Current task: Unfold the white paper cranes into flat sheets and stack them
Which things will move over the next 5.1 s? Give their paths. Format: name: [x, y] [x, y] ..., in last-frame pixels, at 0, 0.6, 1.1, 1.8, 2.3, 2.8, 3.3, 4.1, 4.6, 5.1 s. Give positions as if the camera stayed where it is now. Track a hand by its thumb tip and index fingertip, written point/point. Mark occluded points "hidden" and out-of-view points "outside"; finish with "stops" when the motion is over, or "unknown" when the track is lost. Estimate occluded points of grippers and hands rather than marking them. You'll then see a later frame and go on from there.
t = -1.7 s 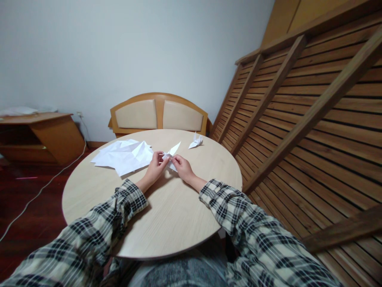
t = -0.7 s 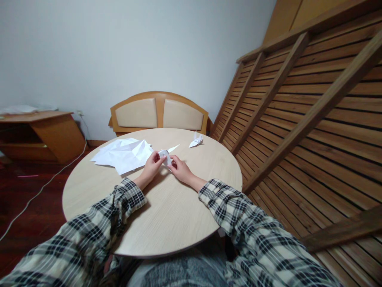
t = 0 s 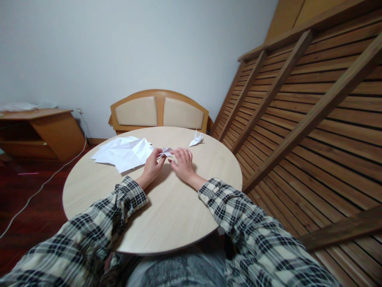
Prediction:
white paper crane: [166, 154] [168, 155] [170, 159] [171, 160] [170, 160] [169, 161] [175, 159] [176, 161] [167, 150] [168, 152]
left hand: [165, 156]/[164, 153] [168, 158]/[167, 153] [166, 157]/[168, 149] [169, 161]/[170, 153] [168, 161]/[170, 153] [169, 162]/[170, 152] [170, 162]/[174, 158] [171, 164]/[175, 162] [163, 156]/[164, 158] [165, 156]/[165, 157]
right hand: [171, 160]/[169, 153] [171, 159]/[172, 150] [174, 157]/[173, 150] [176, 156]/[173, 150] [175, 156]/[172, 149] [171, 159]/[173, 154] [179, 152]/[180, 158] [177, 155]/[178, 153] [172, 159]/[174, 154] [172, 159]/[174, 151]

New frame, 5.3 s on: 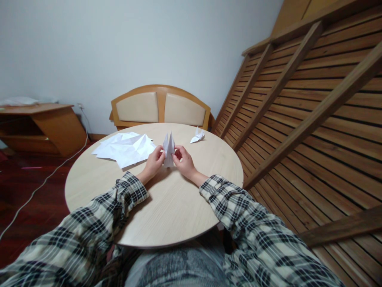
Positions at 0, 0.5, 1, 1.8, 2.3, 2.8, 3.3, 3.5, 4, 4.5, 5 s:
right hand: [173, 155]/[172, 149] [174, 156]/[171, 151] [172, 159]/[165, 160] [170, 155]/[173, 156] [174, 153]/[176, 148] [172, 155]/[172, 152] [173, 155]/[171, 148] [175, 155]/[170, 147] [176, 155]/[175, 143] stops

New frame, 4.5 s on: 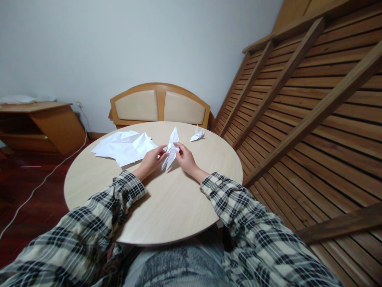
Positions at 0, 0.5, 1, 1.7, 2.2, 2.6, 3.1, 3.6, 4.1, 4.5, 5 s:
left hand: [168, 155]/[169, 147] [164, 152]/[168, 147] [164, 152]/[168, 147] [163, 148]/[163, 149] [168, 149]/[163, 147] [171, 154]/[167, 155] [169, 154]/[165, 157] [170, 155]/[169, 154] [168, 153]/[167, 146] [166, 152]/[165, 145] [168, 152]/[164, 143]
right hand: [177, 152]/[172, 144] [177, 151]/[173, 143] [178, 151]/[173, 145] [169, 158]/[171, 150] [173, 151]/[175, 153] [173, 152]/[178, 149] [172, 157]/[174, 152] [175, 155]/[172, 152] [173, 153]/[177, 152] [174, 151]/[173, 155] [172, 155]/[174, 147]

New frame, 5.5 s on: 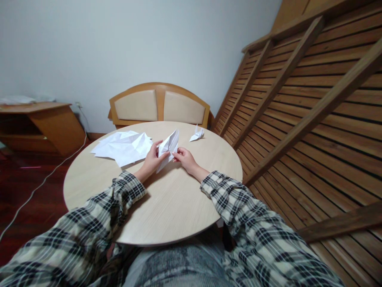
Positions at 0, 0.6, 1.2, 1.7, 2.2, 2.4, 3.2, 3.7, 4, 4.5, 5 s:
left hand: [168, 152]/[164, 142] [162, 147]/[162, 144] [160, 149]/[162, 147] [170, 153]/[167, 152] [170, 154]/[168, 153] [170, 154]/[168, 153] [161, 148]/[160, 151] [162, 149]/[161, 153] [161, 149]/[160, 151] [155, 145]/[155, 148] [154, 146]/[155, 148]
right hand: [171, 153]/[173, 155] [170, 153]/[173, 155] [173, 149]/[174, 154] [175, 146]/[175, 151] [174, 148]/[174, 151] [174, 147]/[175, 152] [176, 147]/[176, 153] [175, 149]/[174, 152] [177, 147]/[177, 151] [181, 145]/[180, 148] [173, 154]/[171, 154]

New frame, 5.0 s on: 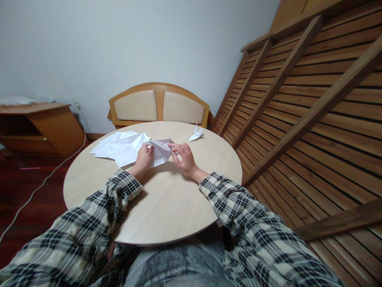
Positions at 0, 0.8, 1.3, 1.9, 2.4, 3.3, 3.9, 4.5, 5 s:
left hand: [154, 146]/[154, 148] [153, 151]/[154, 146] [152, 146]/[154, 146] [149, 144]/[152, 144] [145, 141]/[145, 144] [142, 142]/[143, 146] [143, 141]/[143, 145] [149, 142]/[148, 148] [146, 137]/[148, 142]
right hand: [173, 154]/[170, 154] [172, 157]/[168, 155] [169, 156]/[166, 153] [172, 158]/[170, 156] [176, 152]/[176, 151] [182, 150]/[179, 151] [187, 147]/[183, 147] [185, 144]/[184, 140] [191, 141]/[190, 138]

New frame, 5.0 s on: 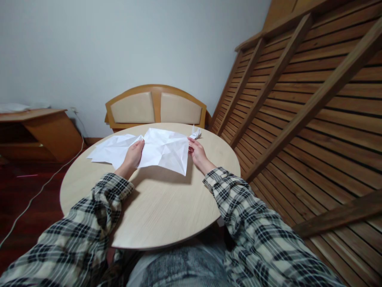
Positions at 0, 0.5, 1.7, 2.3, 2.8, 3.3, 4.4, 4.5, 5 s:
white paper crane: [164, 150] hidden [124, 150] stops
white paper crane: [195, 134] [195, 134] [194, 134] [168, 146] [165, 148] [166, 149] [168, 152] stops
right hand: [189, 142]/[188, 139] [194, 144]/[192, 142] [194, 136]/[194, 134] [175, 153]/[171, 143] [170, 154]/[171, 140] [171, 153]/[169, 147] [174, 146]/[174, 153] [174, 146]/[174, 153] [176, 151]/[173, 148]

